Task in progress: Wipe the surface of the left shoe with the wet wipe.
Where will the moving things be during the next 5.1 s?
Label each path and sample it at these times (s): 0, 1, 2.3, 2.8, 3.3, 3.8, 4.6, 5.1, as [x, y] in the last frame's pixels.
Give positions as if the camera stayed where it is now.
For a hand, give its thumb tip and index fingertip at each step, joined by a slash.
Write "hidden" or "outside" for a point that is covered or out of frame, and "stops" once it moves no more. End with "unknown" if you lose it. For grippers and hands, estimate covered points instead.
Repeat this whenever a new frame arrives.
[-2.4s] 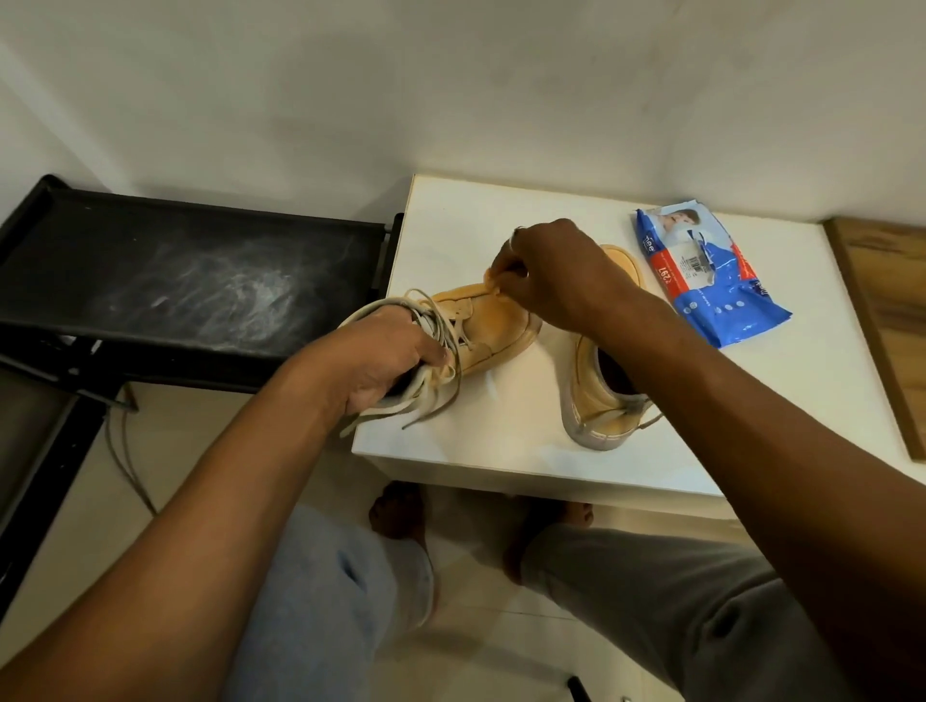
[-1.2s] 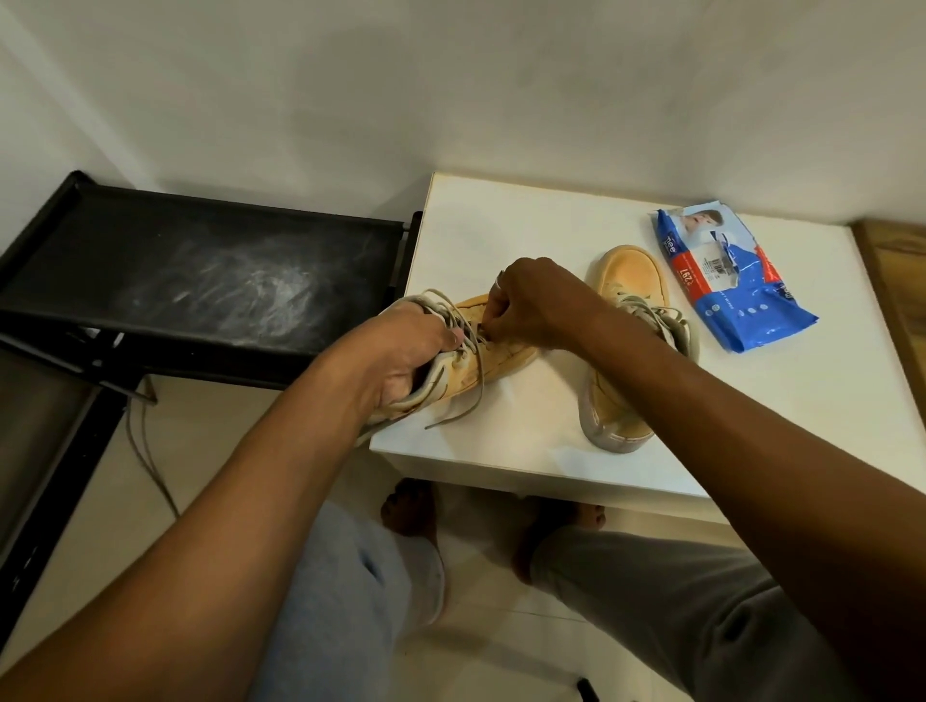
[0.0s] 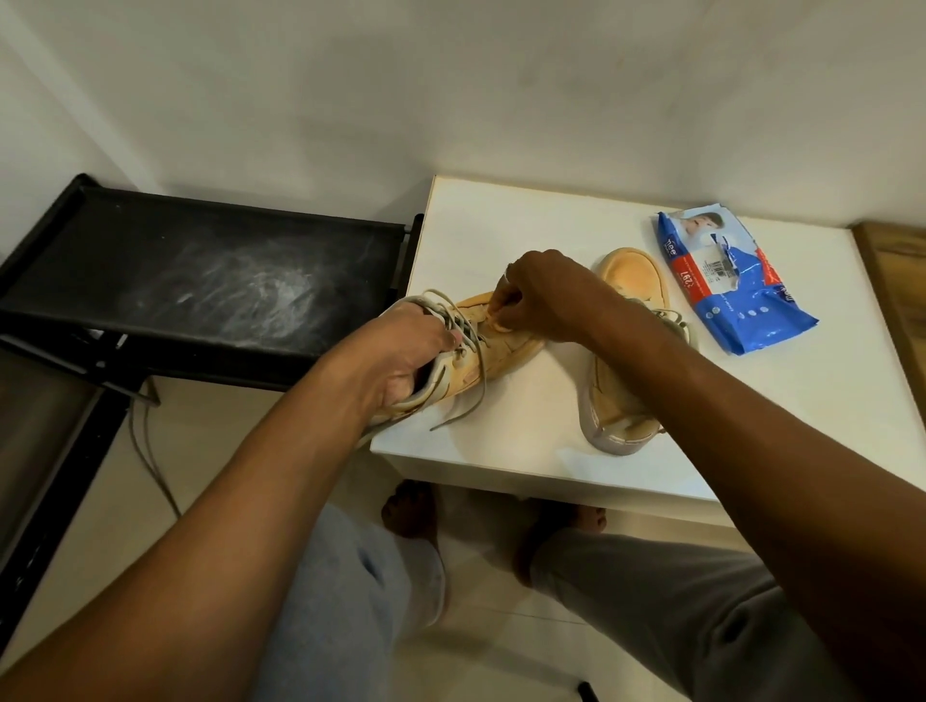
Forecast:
small stained wet wipe: [495, 320] hidden hidden hidden hidden [505, 286] [506, 292] [543, 306]
right hand: [503, 316]/[493, 316] [514, 308]/[508, 319] [511, 308]/[511, 313] [511, 311]/[512, 314] [527, 289]/[524, 289] [517, 278]/[502, 282] [519, 279]/[516, 280] [558, 292]/[559, 290]

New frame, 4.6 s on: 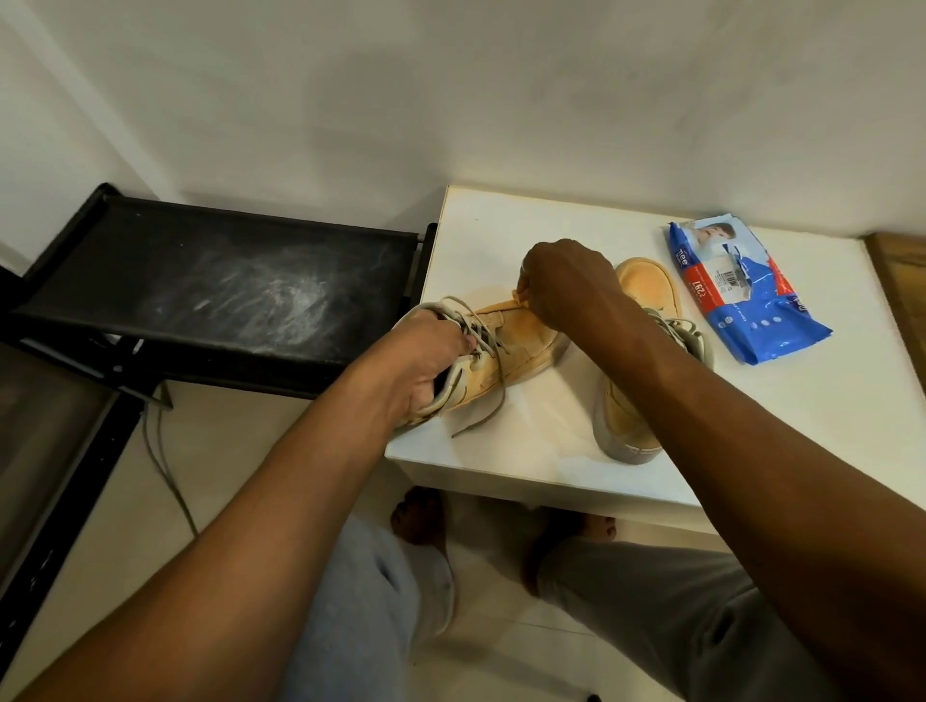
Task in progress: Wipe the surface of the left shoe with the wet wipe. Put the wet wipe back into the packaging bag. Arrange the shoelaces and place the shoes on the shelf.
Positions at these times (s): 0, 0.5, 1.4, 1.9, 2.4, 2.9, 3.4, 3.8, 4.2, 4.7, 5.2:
tan lace-up shoe: [472, 358] [477, 357] [505, 356] [544, 349] [564, 342] [567, 344] [561, 343] [537, 334] [587, 323] stops
small stained wet wipe: [519, 300] [556, 315] [550, 315] [597, 271] [767, 258] hidden hidden hidden hidden hidden hidden
blue wet wipe pack: [742, 290] [742, 290] [742, 290] [742, 290] [742, 290] [737, 287] [745, 288] [750, 289] [844, 271] stops
left hand: [470, 346]/[484, 340] [467, 349]/[483, 339] [490, 361]/[476, 350] [550, 345]/[519, 338] [574, 338]/[542, 339] [569, 347]/[543, 334] [559, 347]/[542, 334] [539, 337]/[528, 326] [606, 322]/[598, 322] [663, 349]/[692, 307] [688, 353]/[672, 320]
right hand: [533, 287]/[529, 288] [571, 301]/[573, 299] [547, 305]/[546, 295] [598, 256]/[604, 265] [769, 255]/[774, 269] [739, 276]/[751, 292] [743, 272]/[747, 284] [739, 260]/[754, 267] [717, 262]/[725, 287] [681, 335]/[688, 345] [678, 327]/[690, 337]

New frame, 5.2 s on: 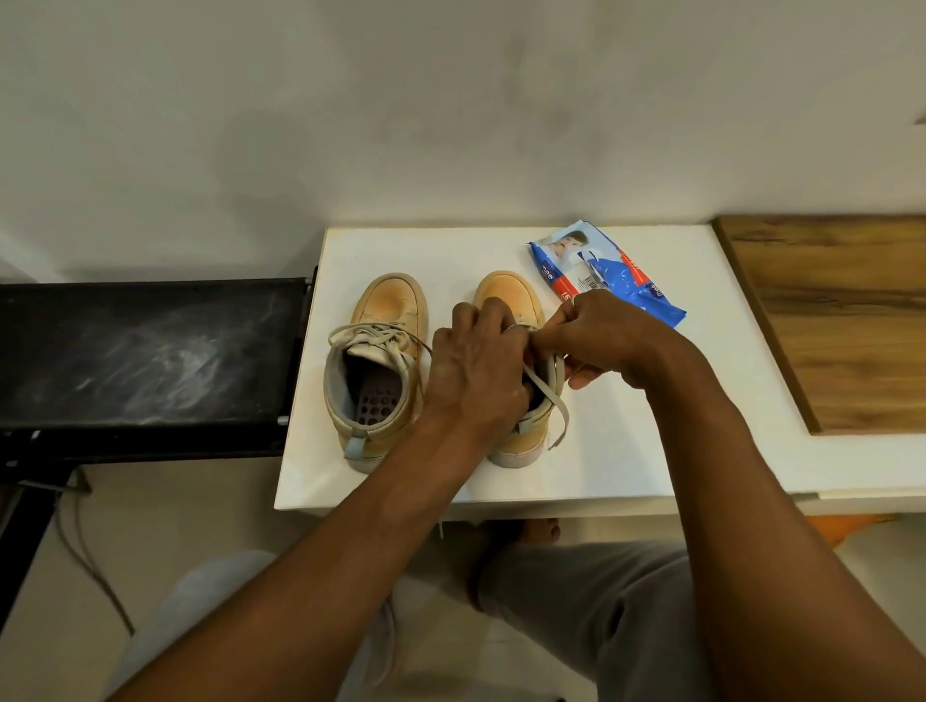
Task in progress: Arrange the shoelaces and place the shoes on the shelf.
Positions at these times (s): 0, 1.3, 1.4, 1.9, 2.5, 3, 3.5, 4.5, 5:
left hand: [535, 360]/[520, 331] [418, 246]/[418, 255] [427, 263]/[370, 236] [495, 316]/[459, 245] [485, 317]/[472, 333] [508, 325]/[479, 333] [521, 350]/[519, 314] [522, 325]/[497, 314] [497, 347]/[443, 365]
right hand: [525, 336]/[541, 343] [512, 337]/[525, 324] [513, 335]/[526, 324] [511, 330]/[529, 322] [492, 311]/[514, 304] [536, 358]/[552, 360] [555, 330]/[552, 346] [538, 359]/[556, 358] [509, 263]/[545, 304]

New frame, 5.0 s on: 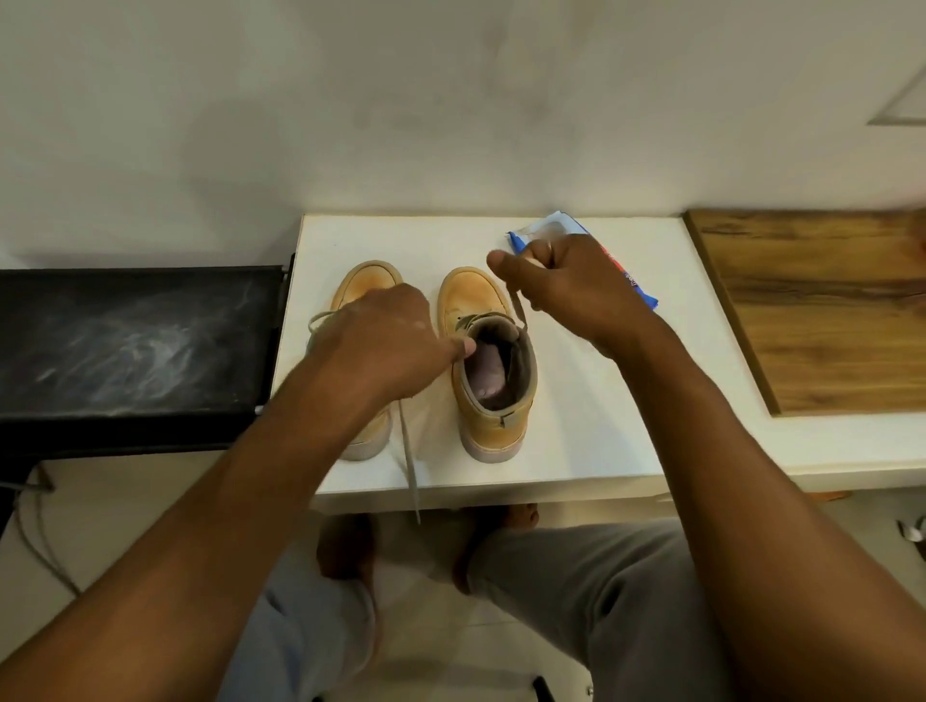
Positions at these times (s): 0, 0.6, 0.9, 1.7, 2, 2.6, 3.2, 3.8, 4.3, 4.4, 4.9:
left hand: [478, 333]/[425, 350] [431, 188]/[427, 192] [475, 275]/[480, 252] [475, 269]/[473, 315] [477, 262]/[470, 294] [460, 271]/[447, 308] [462, 297]/[469, 295] [463, 264]/[441, 320] [464, 277]/[471, 267] [469, 286]/[470, 269] [475, 298]/[457, 287]
right hand: [491, 249]/[525, 291] [445, 289]/[424, 278] [503, 264]/[501, 249] [496, 295]/[473, 310] [468, 315]/[487, 327] [511, 275]/[519, 294] [518, 316]/[502, 280] [507, 275]/[505, 306] [496, 274]/[484, 282] [493, 283]/[481, 276] [473, 292]/[462, 289]

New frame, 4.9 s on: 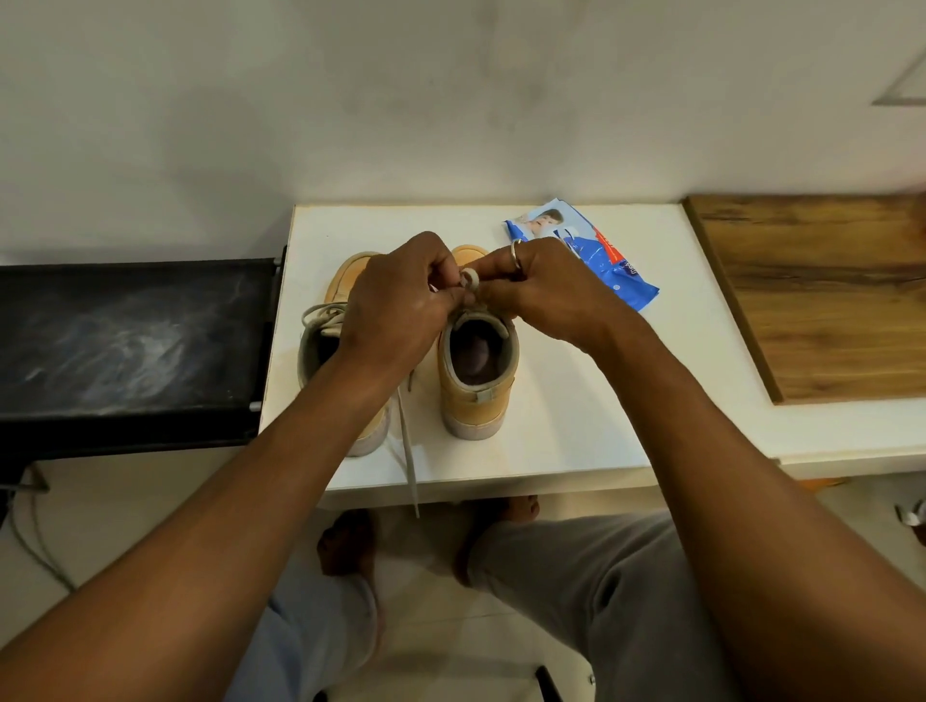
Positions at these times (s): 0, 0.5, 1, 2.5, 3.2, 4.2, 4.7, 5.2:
tan lace-up shoe: [330, 330] [330, 330] [330, 330] [330, 330] [330, 330] [342, 360] [344, 359] [348, 354]
tan lace-up shoe: [477, 342] [477, 343] [476, 343] [470, 342] [464, 364] stops
left hand: [470, 288]/[452, 276] [475, 277]/[473, 271] [463, 271]/[454, 285] [438, 286]/[438, 304] [392, 259]/[404, 259] [250, 311]/[244, 297] [330, 342]/[335, 332] [306, 341]/[320, 330]
right hand: [469, 281]/[457, 278] [470, 277]/[491, 263] [467, 283]/[456, 265] [499, 297]/[503, 295] [489, 271]/[498, 272] [353, 346]/[364, 312] [361, 321]/[364, 319] [384, 312]/[393, 319]

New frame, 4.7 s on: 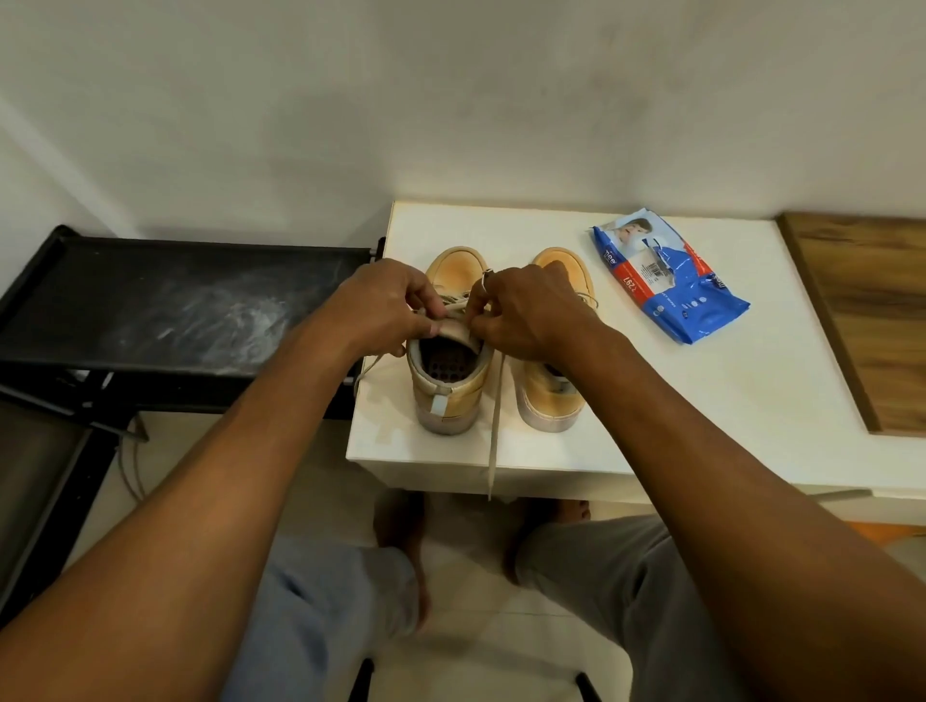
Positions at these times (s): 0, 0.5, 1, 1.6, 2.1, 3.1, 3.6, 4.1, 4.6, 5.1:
tan lace-up shoe: [451, 342] [454, 338] [446, 343] [456, 346] [459, 346] [453, 352] [452, 354] [453, 355] [454, 369] [452, 357]
left hand: [437, 326]/[443, 317] [415, 323]/[430, 314] [422, 313]/[450, 291] [439, 291]/[431, 288] [428, 283]/[421, 301] [467, 280]/[415, 326] [430, 300]/[399, 337] [416, 270]/[388, 318] [376, 188]/[348, 262] [423, 262]/[439, 260]
right hand: [467, 309]/[466, 308] [488, 303]/[492, 310] [459, 331]/[465, 309] [463, 285]/[463, 279] [480, 308]/[476, 298] [461, 291]/[473, 273] [458, 323]/[455, 277] [453, 269]/[454, 248] [400, 318]/[379, 234] [447, 235]/[440, 241]

